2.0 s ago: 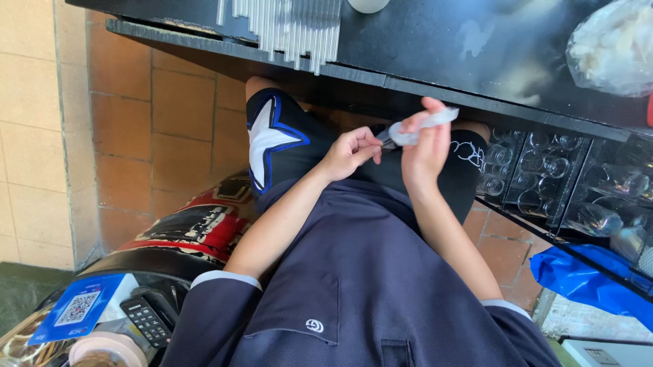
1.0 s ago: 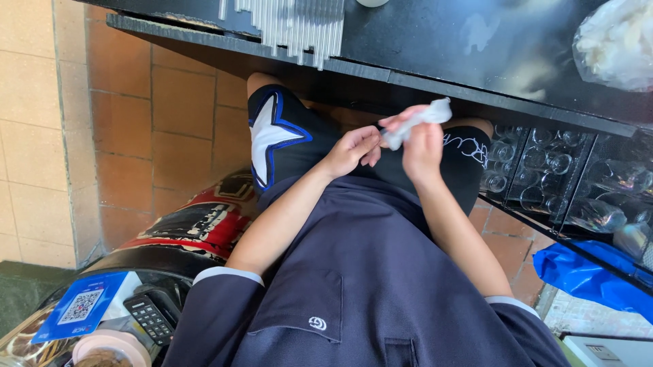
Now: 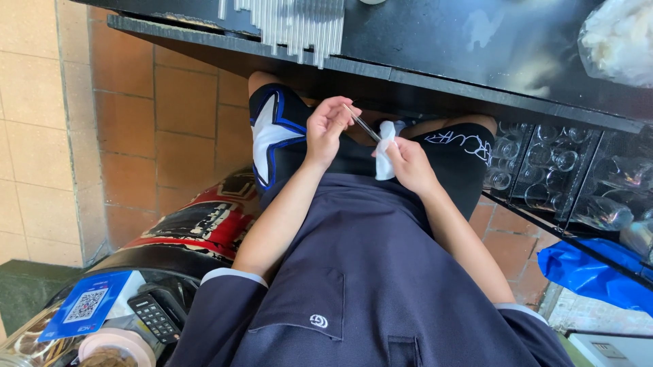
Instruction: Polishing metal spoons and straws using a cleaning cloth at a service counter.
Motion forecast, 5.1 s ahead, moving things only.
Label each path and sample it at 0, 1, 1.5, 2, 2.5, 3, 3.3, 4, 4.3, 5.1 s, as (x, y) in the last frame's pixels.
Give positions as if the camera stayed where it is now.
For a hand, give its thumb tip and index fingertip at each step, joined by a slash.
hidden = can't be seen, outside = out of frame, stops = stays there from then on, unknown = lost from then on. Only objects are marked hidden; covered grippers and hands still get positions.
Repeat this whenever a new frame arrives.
white cleaning wipe: (385, 151) (377, 159) (372, 145) (376, 147) (432, 115) (461, 123) (439, 116) (491, 117) (409, 133) (416, 128)
clear glass straw: (377, 139) (369, 149) (365, 135) (379, 146) (398, 92) (428, 136) (417, 129) (428, 132) (420, 125) (426, 110)
left hand: (348, 112)/(352, 102) (343, 106)/(354, 110) (332, 103)/(337, 99) (371, 125)/(373, 125) (344, 109)/(347, 115) (398, 149)/(402, 141) (393, 147)/(401, 141) (388, 144)/(392, 136) (386, 147)/(393, 147) (388, 152)/(390, 144)
right hand: (387, 144)/(376, 153) (377, 155)/(366, 162) (373, 147)/(371, 145) (375, 145)/(369, 144) (447, 117)/(432, 95) (446, 120)/(442, 118) (423, 119)/(415, 115) (481, 112)/(468, 111) (397, 134)/(393, 127) (414, 133)/(400, 123)

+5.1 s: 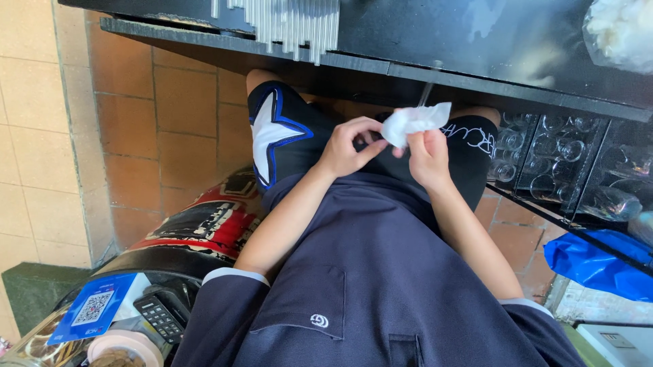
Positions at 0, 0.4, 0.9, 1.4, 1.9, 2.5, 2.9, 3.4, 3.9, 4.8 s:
white cleaning wipe: (414, 121) (376, 151) (380, 140) (374, 149) (379, 150) (370, 147) (378, 142) (384, 140) (379, 151) (374, 141)
clear glass straw: (423, 102) (375, 134) (386, 147) (369, 141) (367, 137) (369, 136) (391, 150) (400, 159) (374, 141) (383, 146)
left hand: (385, 147)/(387, 139) (355, 116)/(361, 96) (370, 128)/(372, 122) (345, 111)/(349, 98) (335, 102)/(337, 95) (347, 108)/(350, 104) (374, 130)/(381, 126) (369, 124)/(377, 122) (346, 103)/(355, 106) (371, 128)/(375, 127)
right hand: (412, 126)/(398, 116) (383, 155)/(365, 142) (382, 141)/(380, 151) (373, 152)/(358, 158) (380, 146)/(369, 161) (372, 147)/(366, 153) (380, 142)/(372, 150) (386, 130)/(372, 146) (379, 148)/(366, 161) (374, 139)/(370, 144)

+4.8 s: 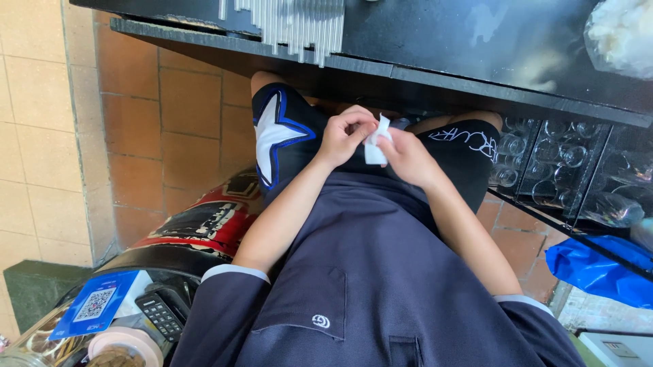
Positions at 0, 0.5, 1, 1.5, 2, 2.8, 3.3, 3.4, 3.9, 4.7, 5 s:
white cleaning wipe: (377, 141) (385, 149) (389, 147) (384, 157) (450, 113) (419, 133) (386, 156) (386, 156) (387, 156) (392, 161) (389, 165)
clear glass straw: (386, 146) (381, 141) (375, 134) (391, 154) (436, 108) (447, 130) (380, 142) (374, 142) (394, 156) (396, 161) (376, 150)
left hand: (374, 127)/(378, 127) (357, 111)/(362, 123) (345, 106)/(349, 119) (381, 141)/(374, 146) (376, 125)/(391, 126) (395, 147)/(398, 134) (367, 120)/(376, 95) (354, 114)/(358, 86) (376, 145)/(383, 130) (383, 155)/(386, 148) (347, 119)/(344, 114)
right hand: (377, 139)/(372, 144) (383, 146)/(373, 154) (388, 145)/(384, 156) (385, 154)/(384, 159) (454, 126)/(453, 96) (411, 141)/(397, 128) (383, 160)/(366, 159) (387, 161)/(370, 162) (384, 154)/(367, 156) (388, 162)/(371, 168) (389, 164)/(374, 171)

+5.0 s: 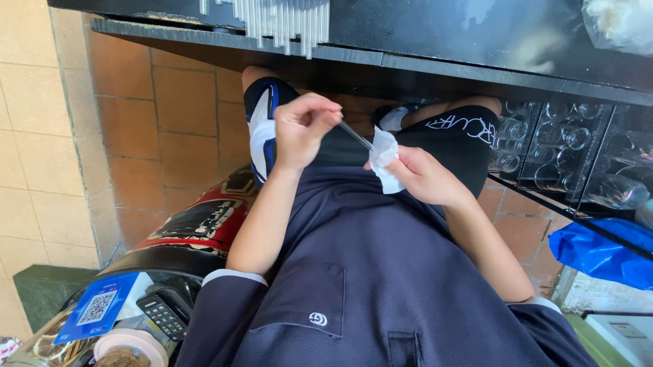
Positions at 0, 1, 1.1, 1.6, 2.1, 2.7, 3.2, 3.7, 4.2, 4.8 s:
white cleaning wipe: (384, 159) (410, 119) (424, 120) (482, 108) (486, 104) (449, 116) (447, 118) (443, 121) (417, 114) (423, 100)
clear glass straw: (369, 145) (437, 110) (442, 113) (425, 132) (253, 51) outside hidden hidden hidden hidden
clear glass straw: hidden hidden hidden hidden hidden hidden hidden hidden (443, 111) (402, 116)
left hand: (337, 115)/(334, 109) (389, 147)/(383, 144) (390, 151)/(386, 146) (384, 151)/(376, 150) (243, 62)/(238, 70) (267, 5)/outside unknown
right hand: (383, 159)/(369, 167) (403, 129)/(390, 102) (419, 124)/(402, 107) (488, 106)/(477, 85) (511, 106)/(487, 83) (462, 116)/(440, 99) (466, 118)/(439, 95) (461, 120)/(434, 98) (433, 120)/(415, 89) (428, 99)/(413, 88)

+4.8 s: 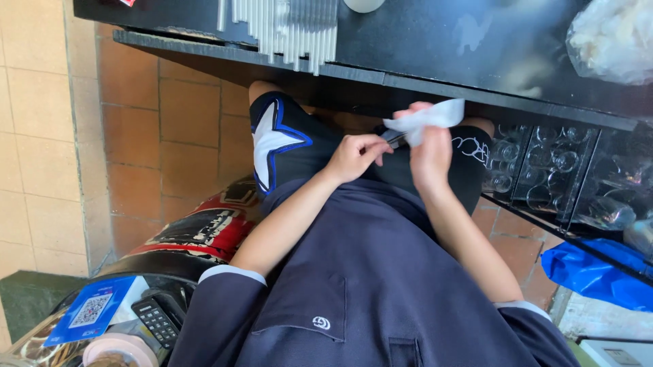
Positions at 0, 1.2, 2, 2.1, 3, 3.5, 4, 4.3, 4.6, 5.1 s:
white cleaning wipe: (426, 119) (437, 103) (396, 127) (402, 125) (455, 110) (404, 124) (395, 133) (394, 144) (383, 151) (384, 145)
clear glass straw: (406, 134) (399, 130) (408, 121) (410, 119) (416, 130) (408, 121) (401, 129) (388, 135) (378, 149) (386, 150)
left hand: (385, 145)/(389, 151) (383, 144)/(383, 156) (389, 145)/(387, 139) (388, 143)/(389, 137) (391, 145)/(398, 142) (389, 147)/(391, 148) (389, 149)/(389, 142) (371, 128)/(375, 114) (354, 120)/(360, 108) (370, 131)/(376, 127)
right hand: (432, 118)/(418, 108) (433, 102)/(421, 101) (399, 130)/(389, 123) (401, 130)/(389, 124) (449, 109)/(435, 102) (403, 127)/(391, 124) (397, 135)/(386, 127) (394, 143)/(381, 145) (381, 155)/(370, 162) (381, 146)/(368, 154)

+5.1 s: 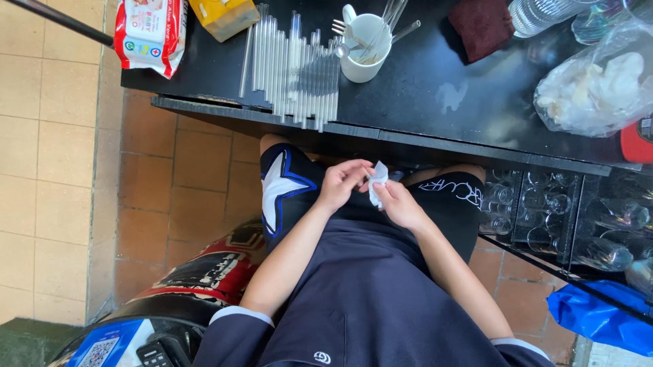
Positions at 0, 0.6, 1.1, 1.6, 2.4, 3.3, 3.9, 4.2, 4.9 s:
white cleaning wipe: (377, 183) (368, 186) (371, 181) (373, 186) (408, 171) (442, 158) (396, 174) (371, 197) (373, 196)
clear glass straw: (380, 188) (368, 184) (374, 184) (378, 188) (423, 170) (413, 181) (410, 164) (365, 187) (368, 185)
left hand: (364, 171)/(370, 167) (355, 167)/(356, 162) (358, 168)/(363, 166) (369, 173)/(366, 181) (390, 183)/(392, 187) (396, 192)/(391, 192) (362, 164)/(365, 169) (352, 162)/(360, 153) (356, 162)/(363, 164)
right hand: (375, 184)/(363, 192) (367, 188)/(359, 190) (370, 183)/(359, 189) (372, 187)/(366, 197) (402, 175)/(392, 160) (434, 159)/(423, 150) (396, 178)/(383, 165) (374, 195)/(357, 206) (372, 195)/(359, 199)

